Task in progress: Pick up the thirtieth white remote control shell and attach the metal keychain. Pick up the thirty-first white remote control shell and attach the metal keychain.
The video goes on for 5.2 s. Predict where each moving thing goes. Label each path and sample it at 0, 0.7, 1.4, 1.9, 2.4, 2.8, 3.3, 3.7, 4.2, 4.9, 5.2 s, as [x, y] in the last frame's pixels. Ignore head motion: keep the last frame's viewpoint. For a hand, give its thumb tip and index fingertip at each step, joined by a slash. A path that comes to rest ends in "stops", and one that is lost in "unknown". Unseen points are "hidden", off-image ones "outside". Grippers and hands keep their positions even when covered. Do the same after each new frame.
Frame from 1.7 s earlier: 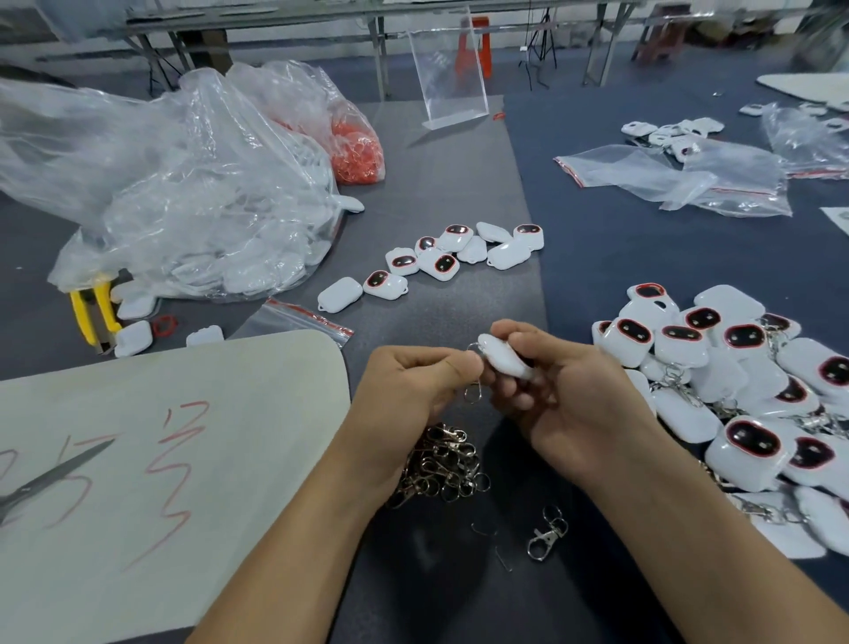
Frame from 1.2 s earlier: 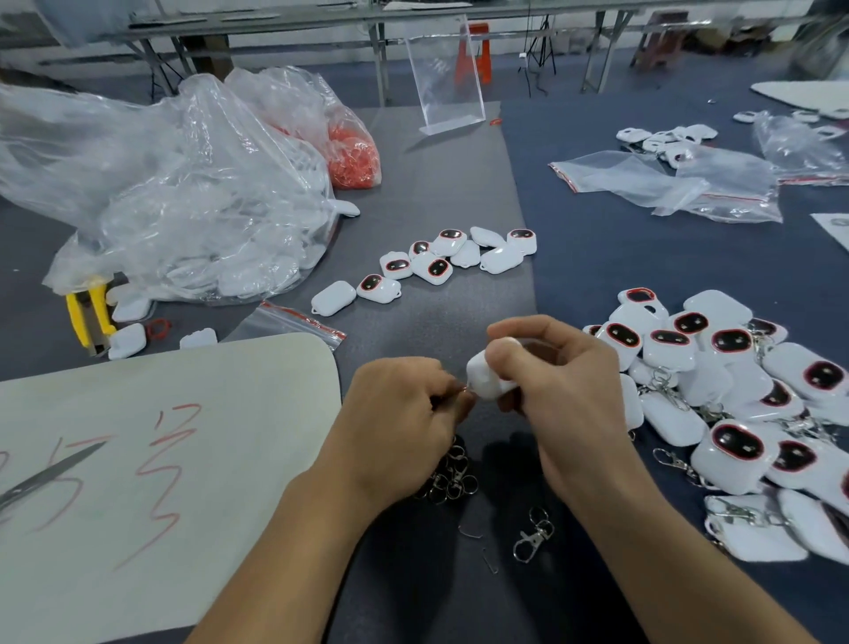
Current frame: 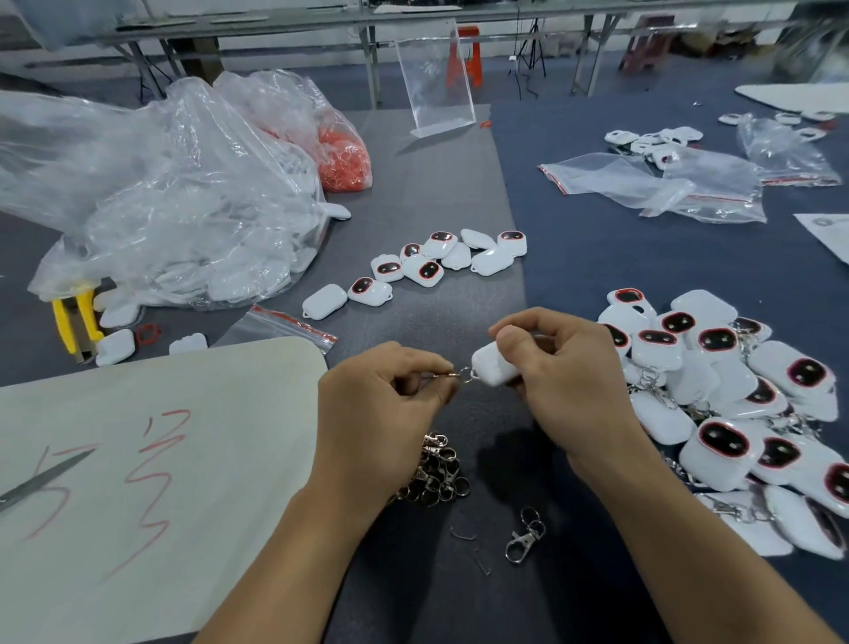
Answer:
white remote control shell: [494, 364] [626, 319] stops
white remote control shell: [423, 271] [423, 271] [416, 306] [475, 368] [471, 384] [482, 380] [494, 375] [500, 384] [496, 380] [500, 374] [501, 374]
metal keychain clasp: hidden hidden hidden [405, 407] [435, 385] [433, 402] [441, 398] stops
left hand: [454, 383]/[456, 372] [443, 451]/[459, 424] [433, 424]/[444, 398] [430, 406]/[439, 392] [436, 388]/[450, 350] [426, 389]/[438, 354] [439, 398]/[443, 381] [437, 412]/[447, 401] [434, 392]/[442, 394] [437, 386]/[442, 380] [438, 393]/[446, 379]
right hand: [502, 329]/[490, 336] [520, 345]/[507, 299] [436, 319]/[428, 306] [501, 348]/[469, 370] [443, 398]/[451, 377] [440, 394]/[437, 387] [433, 395]/[447, 396] [446, 401]/[449, 406] [447, 386]/[444, 391] [444, 380]/[444, 379] [452, 378]/[449, 382]

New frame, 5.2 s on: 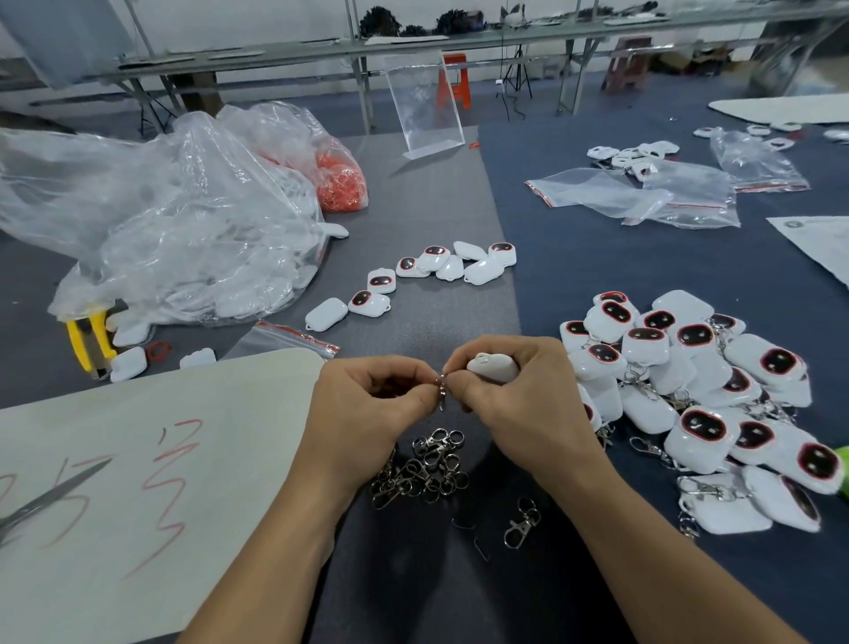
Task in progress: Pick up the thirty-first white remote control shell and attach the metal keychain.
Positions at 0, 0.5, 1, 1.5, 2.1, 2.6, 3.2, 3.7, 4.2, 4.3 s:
white remote control shell: [492, 368] [489, 369] [488, 366] [484, 380] [484, 385] [478, 387] [476, 392] [475, 374] [451, 379] [447, 384]
metal keychain clasp: [440, 392] [444, 397] [442, 394] [443, 384] [439, 391] [434, 394] [433, 393] [407, 386] [422, 401] [419, 403]
left hand: [436, 391]/[443, 377] [441, 403]/[447, 384] [439, 397]/[446, 384] [437, 395]/[446, 381] [436, 397]/[443, 378] [430, 393]/[438, 380] [431, 408]/[437, 396] [411, 398]/[403, 397] [434, 418]/[435, 405] [435, 420]/[440, 395]
right hand: [449, 378]/[445, 379] [447, 382]/[441, 384] [439, 389]/[442, 385] [441, 388]/[444, 385] [435, 389]/[439, 391] [430, 391]/[434, 395] [429, 396]/[434, 401] [455, 389]/[459, 368] [444, 378]/[444, 363] [441, 380]/[436, 369]

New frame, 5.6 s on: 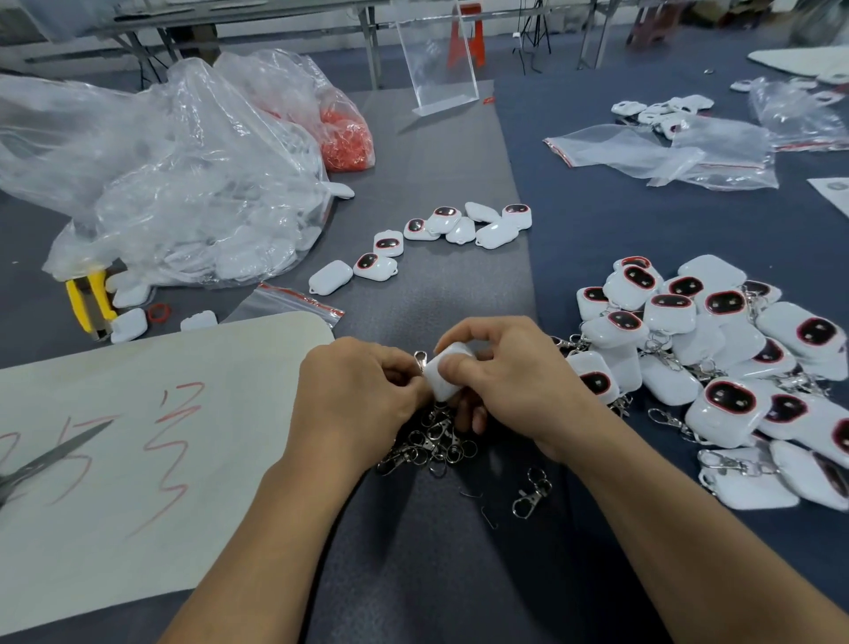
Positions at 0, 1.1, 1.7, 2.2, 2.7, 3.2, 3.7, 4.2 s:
white remote control shell: [448, 370] [464, 350] [472, 350] [482, 367] [493, 385] [484, 395] [490, 405] [487, 408]
metal keychain clasp: [421, 361] [418, 346] [415, 353] [431, 377] [439, 340] [439, 347] [442, 368] [442, 366]
left hand: [448, 376]/[442, 352] [426, 362]/[430, 356] [407, 354]/[423, 344] [426, 348]/[438, 318] [438, 345]/[438, 324] [436, 355]/[442, 343] [435, 375]/[447, 366] [436, 380]/[445, 372]
right hand: [443, 360]/[437, 360] [459, 344]/[449, 338] [445, 355]/[449, 359] [429, 355]/[437, 357] [442, 338]/[439, 343] [436, 345]/[435, 350] [447, 363]/[435, 367] [450, 361]/[436, 370]

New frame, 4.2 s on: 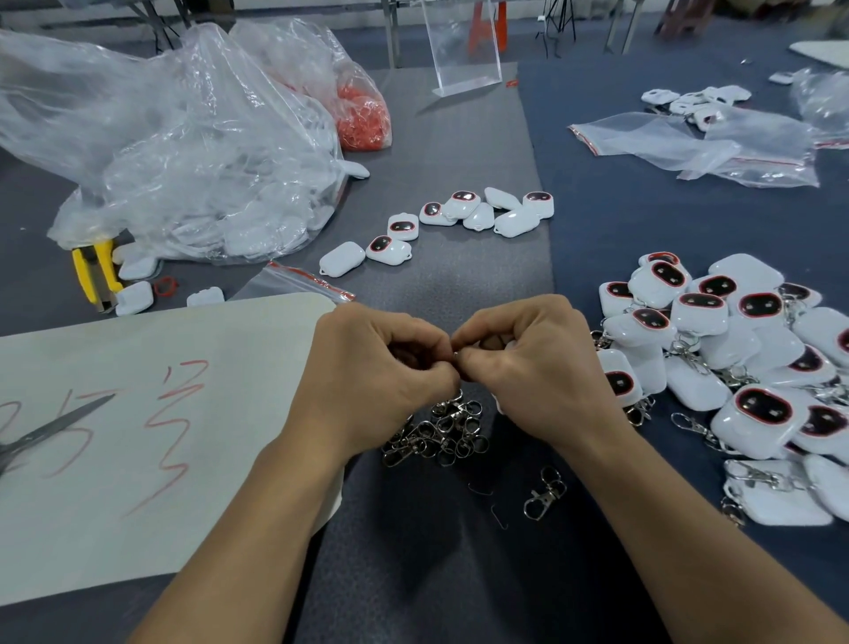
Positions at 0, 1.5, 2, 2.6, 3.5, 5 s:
white remote control shell: [500, 404] [473, 349] [474, 359] [491, 334] [497, 318] [472, 320]
metal keychain clasp: [455, 357] [452, 367] [449, 363] [458, 329] [470, 349] hidden
left hand: [448, 372]/[459, 364] [451, 372]/[468, 362] [454, 373]/[458, 364] [469, 337]/[466, 323] [472, 323]/[478, 316] [450, 366]/[443, 380]
right hand: [463, 353]/[449, 361] [487, 343]/[459, 326] [481, 360]/[456, 336] [499, 342]/[478, 325] [502, 324]/[484, 300] [468, 323]/[455, 302]

